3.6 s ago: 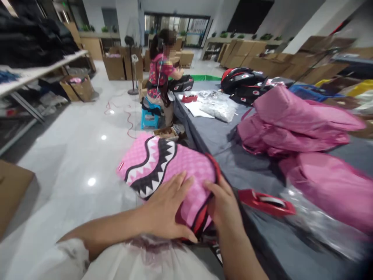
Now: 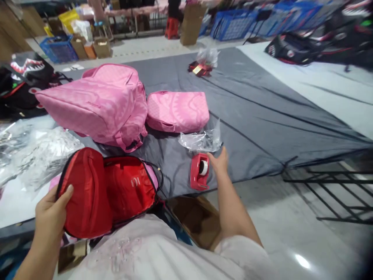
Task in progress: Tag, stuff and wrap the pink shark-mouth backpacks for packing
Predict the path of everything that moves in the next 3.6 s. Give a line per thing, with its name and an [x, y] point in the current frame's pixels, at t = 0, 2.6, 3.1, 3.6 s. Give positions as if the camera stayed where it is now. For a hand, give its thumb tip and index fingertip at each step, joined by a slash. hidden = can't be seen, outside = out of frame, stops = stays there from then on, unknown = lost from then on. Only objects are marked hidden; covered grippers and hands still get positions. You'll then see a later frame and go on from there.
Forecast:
pink backpack with black-and-white shark mouth: [108, 191] [78, 181] [108, 175] [105, 178]
left hand: [77, 184]/[69, 176] [72, 180]/[80, 182] [67, 183]/[73, 181] [72, 187]/[73, 181]
right hand: [208, 153]/[223, 147] [93, 153]/[100, 155] [109, 173]/[111, 175] [85, 166]/[87, 162]

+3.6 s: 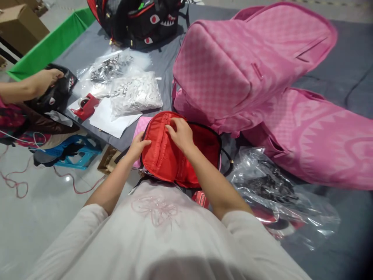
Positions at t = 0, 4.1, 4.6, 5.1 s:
pink backpack with black-and-white shark mouth: [178, 152] [163, 147] stops
left hand: [152, 141]/[152, 133] [117, 135]/[120, 134] stops

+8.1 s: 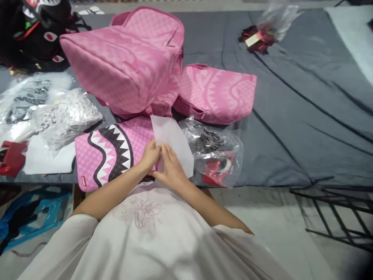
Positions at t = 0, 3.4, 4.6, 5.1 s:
white tissue paper sheet: [173, 144] [152, 145] [146, 140] [142, 143]
left hand: [164, 147]/[166, 142] [135, 158]/[136, 160] [136, 164]/[138, 163] [136, 166]/[138, 164]
right hand: [156, 166]/[164, 141] [128, 147]/[124, 144] [144, 161]/[140, 160] unknown

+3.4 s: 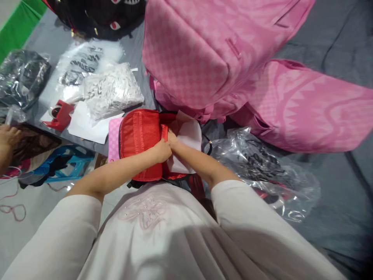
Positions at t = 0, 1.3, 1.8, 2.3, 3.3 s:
left hand: [168, 154]/[167, 155] [167, 160]/[168, 159] [166, 162]/[168, 161] [166, 160]/[168, 159] [179, 155]/[177, 144]
right hand: [160, 138]/[156, 133] [172, 158]/[168, 155] unknown

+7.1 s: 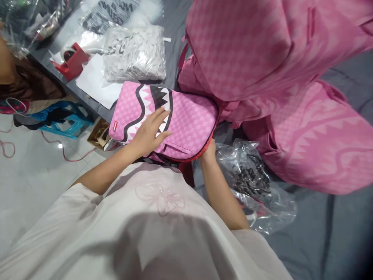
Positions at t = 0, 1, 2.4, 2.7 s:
left hand: [171, 134]/[170, 111] [145, 145]/[154, 134] [146, 144]/[154, 136] [148, 144]/[155, 138]
right hand: [207, 127]/[196, 129] [166, 143]/[169, 143] [181, 157]/[182, 158] [156, 158]/[160, 154]

